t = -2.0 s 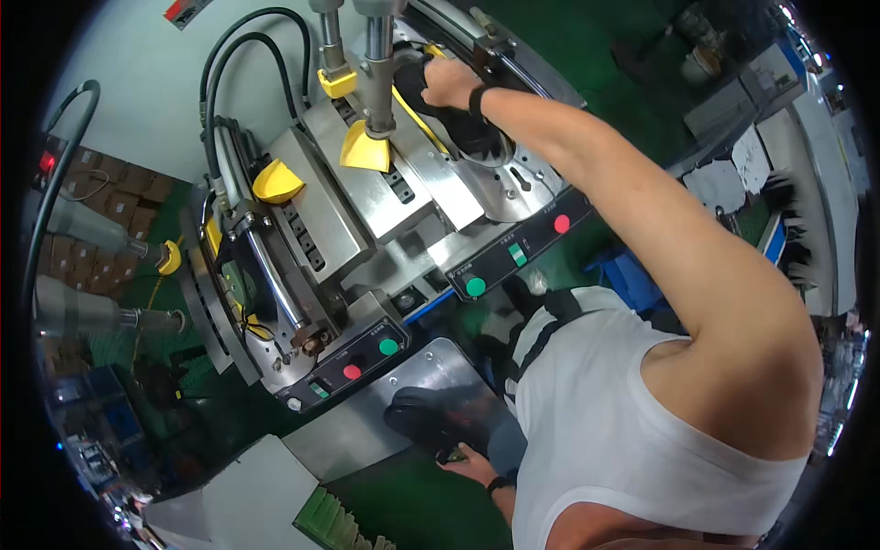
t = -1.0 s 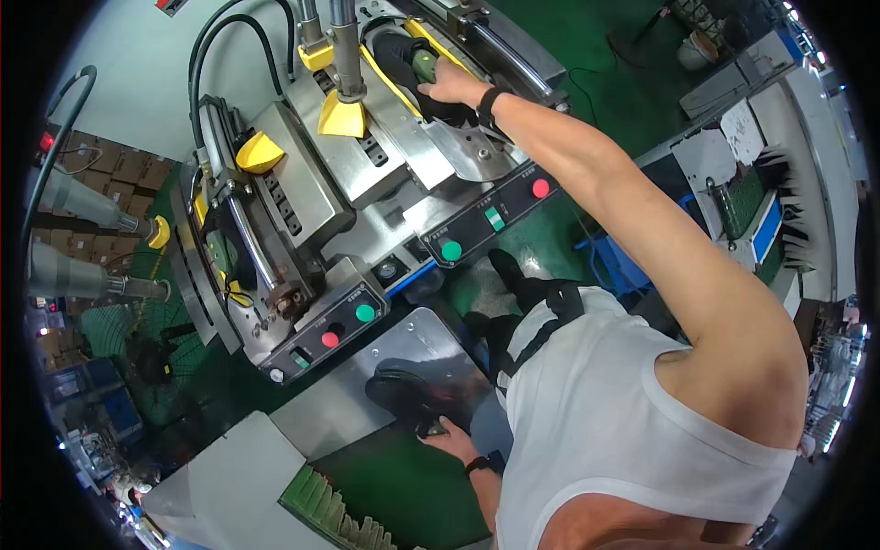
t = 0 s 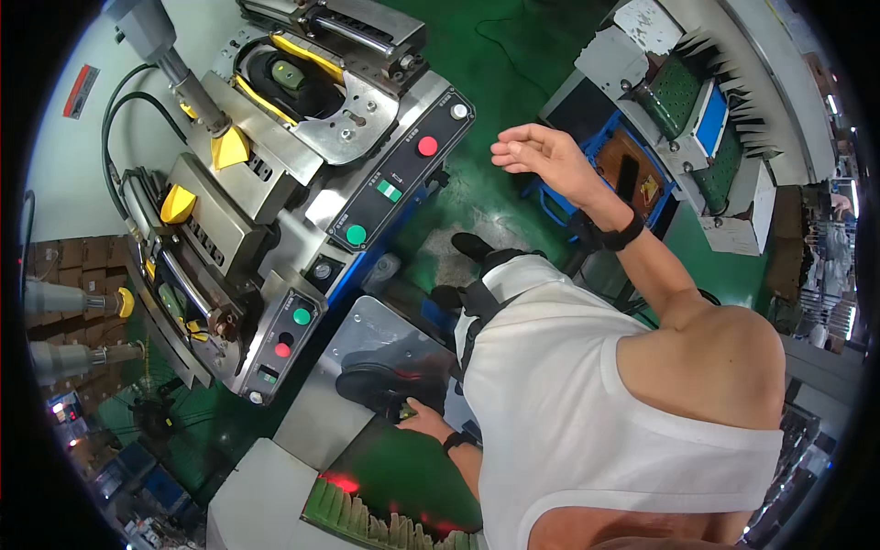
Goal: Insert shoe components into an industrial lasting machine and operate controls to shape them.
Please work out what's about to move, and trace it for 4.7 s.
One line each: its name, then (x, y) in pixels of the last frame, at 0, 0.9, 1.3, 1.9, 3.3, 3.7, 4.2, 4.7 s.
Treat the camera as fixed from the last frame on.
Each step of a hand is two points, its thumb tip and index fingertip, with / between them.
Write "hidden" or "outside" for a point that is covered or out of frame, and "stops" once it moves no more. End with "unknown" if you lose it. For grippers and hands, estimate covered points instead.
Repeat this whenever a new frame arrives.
left hand: (409, 398)/(400, 422) (416, 404)/(406, 419) (420, 403)/(408, 421) (423, 401)/(408, 422) (424, 390)/(409, 413) (421, 389)/(407, 413) (434, 372)/(416, 380) (394, 481)/(384, 482)
right hand: (508, 142)/(499, 139) (629, 234)/(630, 222) (679, 298)/(662, 285) (707, 283)/(695, 291) (619, 188)/(621, 187) (419, 226)/(416, 223) (399, 390)/(383, 356) (393, 375)/(367, 357)

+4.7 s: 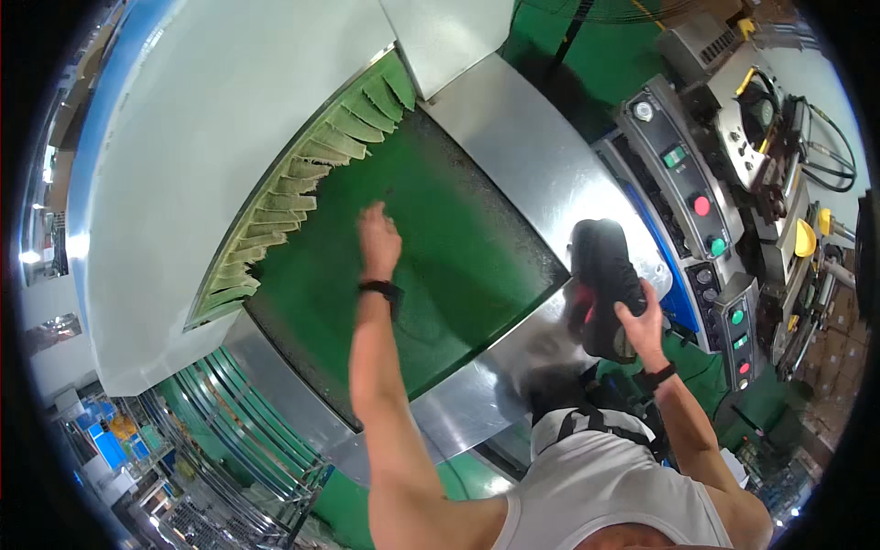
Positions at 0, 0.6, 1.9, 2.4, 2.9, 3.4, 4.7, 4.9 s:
black sneaker on a green last: (608, 286) (615, 261) stops
black sneaker on a green last: (758, 110) (758, 110) (758, 110) (758, 110) (758, 110) (744, 108) (513, 332) (510, 332)
black sneaker on a green last: hidden (301, 205) (467, 272) (647, 313) (785, 304) (784, 308) (750, 114) (743, 112)
left hand: (385, 222)/(380, 203) (295, 179)/(292, 180) (469, 284)/(459, 276) (678, 328)/(674, 319) (805, 134)/(796, 111) (748, 109)/(740, 74) (536, 361)/(499, 352) (536, 358)/(498, 353)
right hand: (620, 306)/(641, 279) (619, 291)/(644, 265) (607, 353)/(629, 301) (626, 359)/(650, 301) (790, 337)/(783, 301) (790, 362)/(778, 333) (761, 96)/(758, 98) (755, 94)/(753, 93)

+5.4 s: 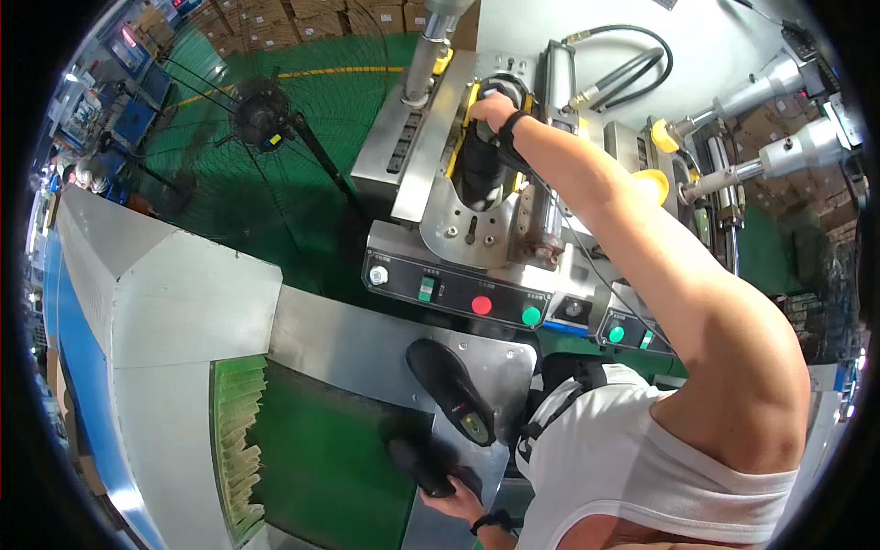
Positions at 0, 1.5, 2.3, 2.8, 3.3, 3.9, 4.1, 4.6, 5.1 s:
black sneaker on a green last: (451, 390) (451, 390) (451, 390) (448, 385) (470, 391) (644, 455) (703, 461) (737, 514) (736, 512)
black sneaker on a green last: (429, 469) (428, 467) (429, 460) (428, 458) (430, 462) (565, 439) (660, 436) (758, 449) (756, 447)
left hand: (450, 480)/(421, 488) (444, 477)/(412, 478) (460, 473)/(425, 474) (467, 473)/(429, 479) (451, 481)/(422, 480) (558, 484)/(550, 454) (645, 478)/(646, 447) (752, 456)/(762, 435) (752, 459)/(765, 453)
right hand: (470, 112)/(479, 114) (567, 408)/(564, 374) (500, 394)/(504, 368) (456, 416)/(476, 378) (479, 412)/(489, 391) (647, 476)/(636, 458) (696, 490)/(688, 475) (727, 519)/(725, 525) (735, 508)/(736, 513)

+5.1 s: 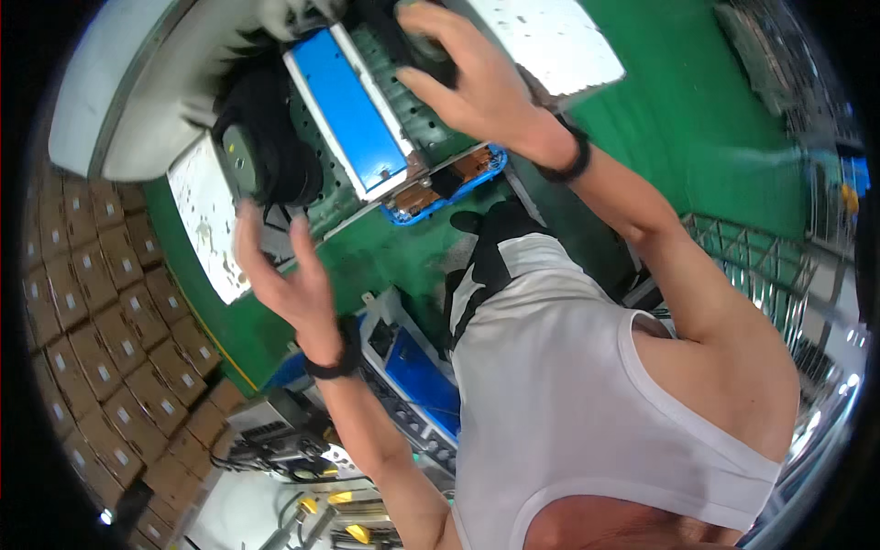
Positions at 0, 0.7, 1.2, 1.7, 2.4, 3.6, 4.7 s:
black sneaker on a green last: (413, 34) (385, 20) stops
left hand: (302, 222)/(263, 211) (465, 322)/(446, 305) (482, 372)/(470, 364) (472, 383)/(469, 378) (469, 385)/(463, 381) (575, 372)/(574, 371) (667, 422)/(669, 423)
right hand: (408, 86)/(416, 47) (488, 322)/(489, 312) (512, 372)/(510, 357) (481, 375)/(485, 364) (471, 360)/(468, 350) (459, 361)/(458, 354) (453, 356)/(453, 350)

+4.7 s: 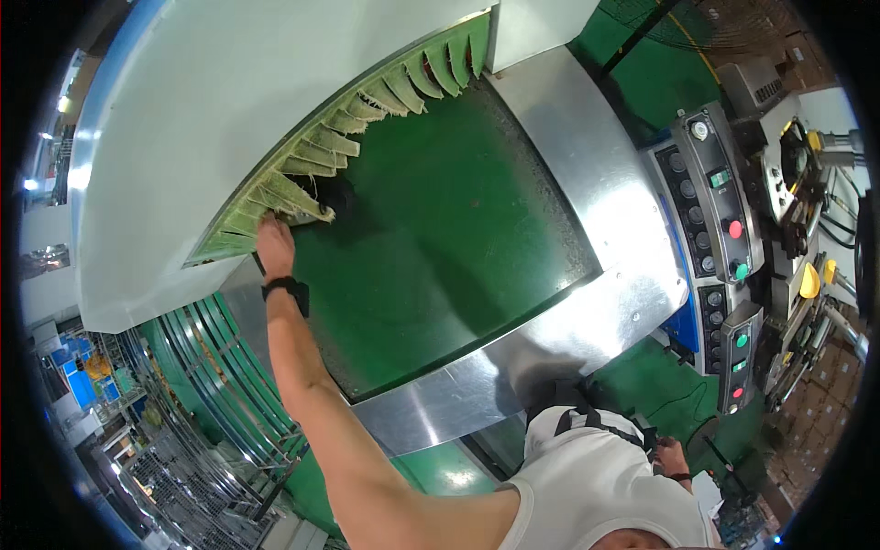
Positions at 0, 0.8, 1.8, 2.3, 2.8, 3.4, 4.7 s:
black sneaker on a green last: (797, 338) (797, 338) (791, 317) (794, 329) (768, 370) (631, 277) (640, 271)
black sneaker on a green last: (316, 202) (693, 351) (755, 460) (766, 449) (800, 374) (791, 317) (798, 322)
left hand: (281, 222)/(276, 217) (689, 373)/(695, 365) (787, 322)/(798, 292) (800, 320)/(795, 302) (762, 373)/(765, 336) (608, 302)/(596, 264) (626, 282)/(620, 260)
right hand: (659, 442)/(656, 443) (660, 380)/(688, 350) (737, 481)/(734, 460) (751, 469)/(751, 454) (807, 380)/(800, 373) (797, 311)/(795, 314) (669, 384)/(682, 376)

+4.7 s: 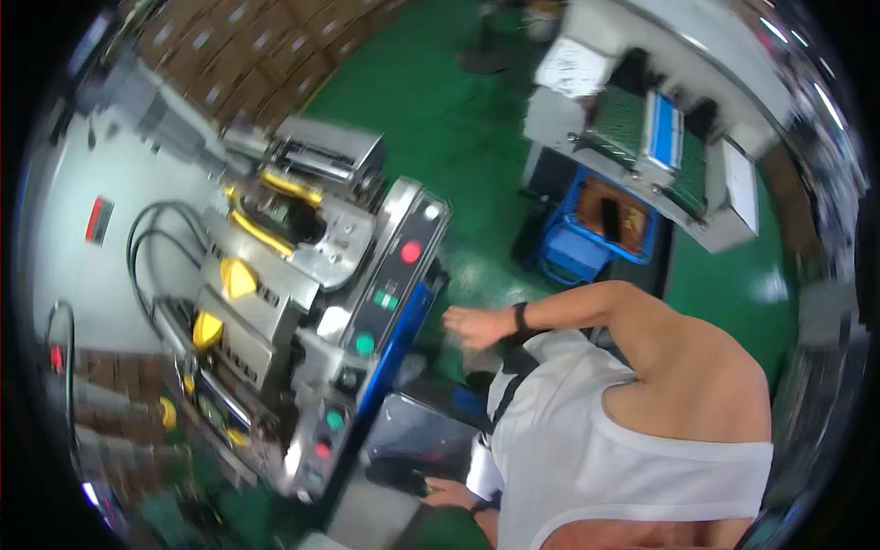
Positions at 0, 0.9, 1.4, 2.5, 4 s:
black sneaker on a green last: (408, 474) (412, 470) (402, 480) (403, 475) (386, 486)
black sneaker on a green last: hidden hidden hidden outside (414, 540)
left hand: (423, 471)/(413, 483) (450, 441)/(442, 462) outside outside (385, 529)/(382, 529)
right hand: (467, 343)/(451, 325) (460, 345)/(445, 331) (430, 468)/(400, 459) (438, 466)/(410, 454) (432, 525)/(408, 506)

